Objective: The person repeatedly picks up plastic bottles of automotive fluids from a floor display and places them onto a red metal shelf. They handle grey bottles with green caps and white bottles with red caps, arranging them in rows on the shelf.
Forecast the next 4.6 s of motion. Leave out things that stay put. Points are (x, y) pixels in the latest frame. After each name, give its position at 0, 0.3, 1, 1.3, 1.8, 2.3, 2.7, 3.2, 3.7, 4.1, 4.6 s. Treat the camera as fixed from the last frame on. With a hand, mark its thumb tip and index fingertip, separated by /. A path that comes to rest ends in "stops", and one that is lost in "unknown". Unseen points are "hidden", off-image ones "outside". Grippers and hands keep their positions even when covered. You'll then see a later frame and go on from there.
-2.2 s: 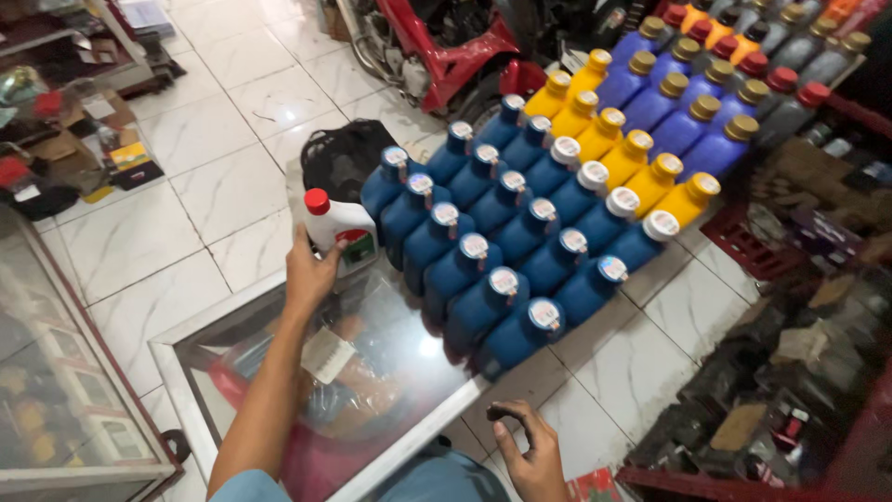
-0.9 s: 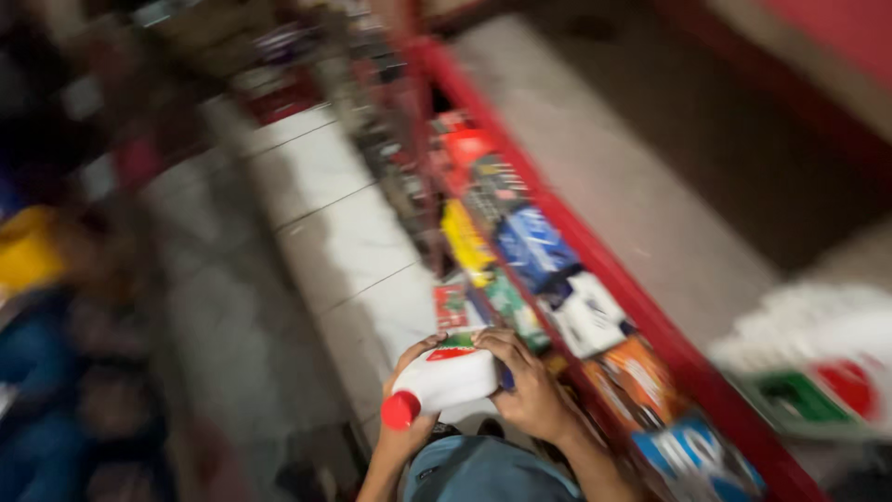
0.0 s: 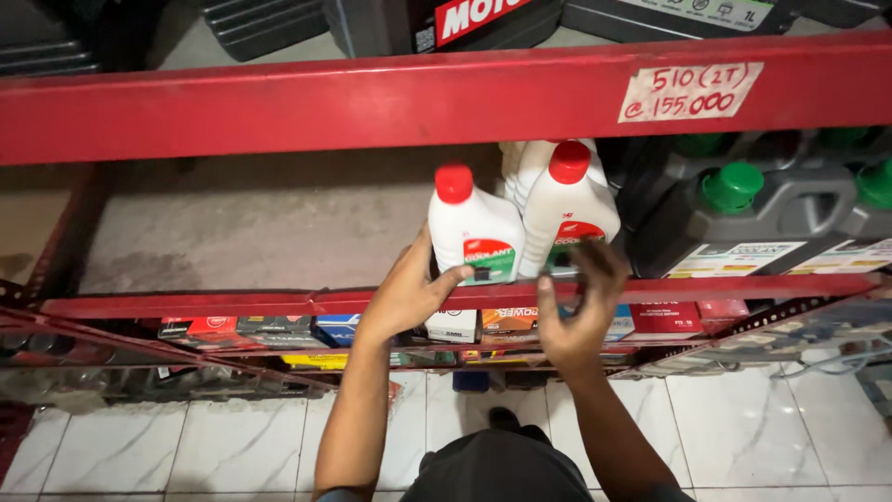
white coolant bottle with red cap: (474, 234) (479, 238) (473, 236) (475, 246) (478, 244) (551, 239) stops
white coolant bottle with red cap: (571, 216) (574, 219) (564, 224) (563, 235) (570, 235) (640, 229) stops
left hand: (468, 265)/(450, 209) (473, 283)/(464, 219) (473, 284)/(467, 233) (473, 292)/(464, 230) (483, 290)/(463, 221) (405, 410)/(388, 379) outside outside outside outside outside
right hand: (545, 276)/(575, 247) (591, 250)/(637, 203) (617, 253)/(617, 208) (615, 256)/(622, 213) (639, 253)/(636, 213) (547, 435)/(517, 396) outside outside outside outside outside

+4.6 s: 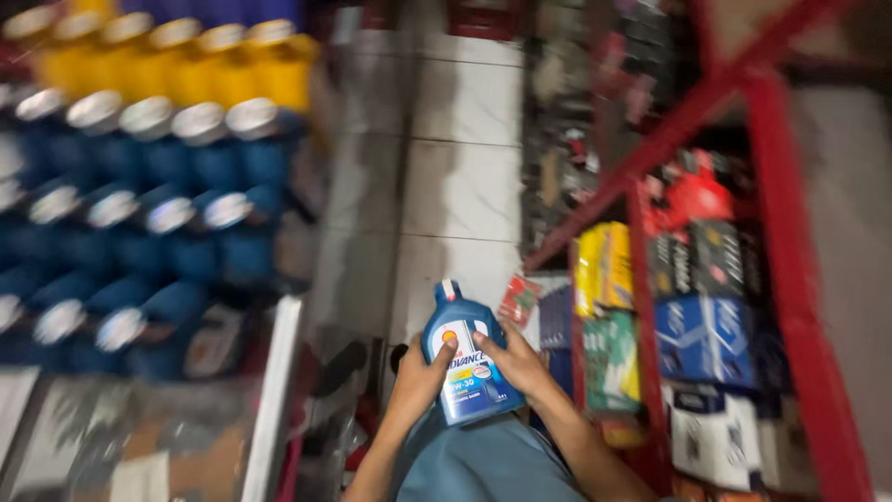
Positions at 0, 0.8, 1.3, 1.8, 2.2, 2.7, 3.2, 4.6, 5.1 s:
blue Shell oil bottle: (467, 360) outside outside hidden hidden hidden outside stops
blue Shell oil bottle: (167, 332) hidden hidden hidden hidden hidden hidden (238, 393) (270, 403)
left hand: (454, 340)/(436, 333) (838, 364)/outside outside outside outside outside (729, 429)/(807, 407) (233, 463)/(163, 442) (272, 432)/(204, 412)
right hand: (478, 337)/(483, 325) (827, 423)/outside outside outside outside outside (822, 447)/(862, 457) (196, 422)/(191, 373) (216, 447)/(216, 399)

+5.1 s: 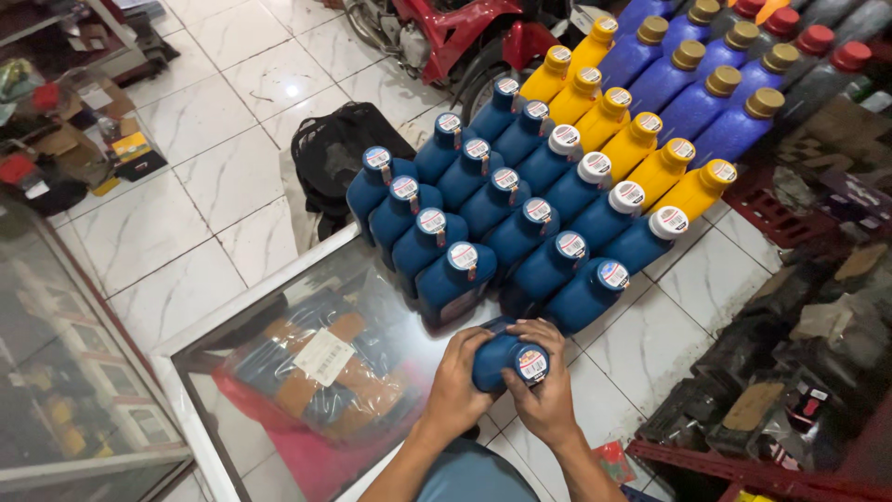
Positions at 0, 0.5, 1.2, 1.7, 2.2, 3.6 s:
blue Shell oil bottle: (507, 361) (573, 387) outside outside outside outside
left hand: (503, 385)/(489, 333) (572, 416)/(564, 361) outside outside outside outside
right hand: (499, 369)/(521, 336) (562, 415)/(621, 362) outside outside outside outside

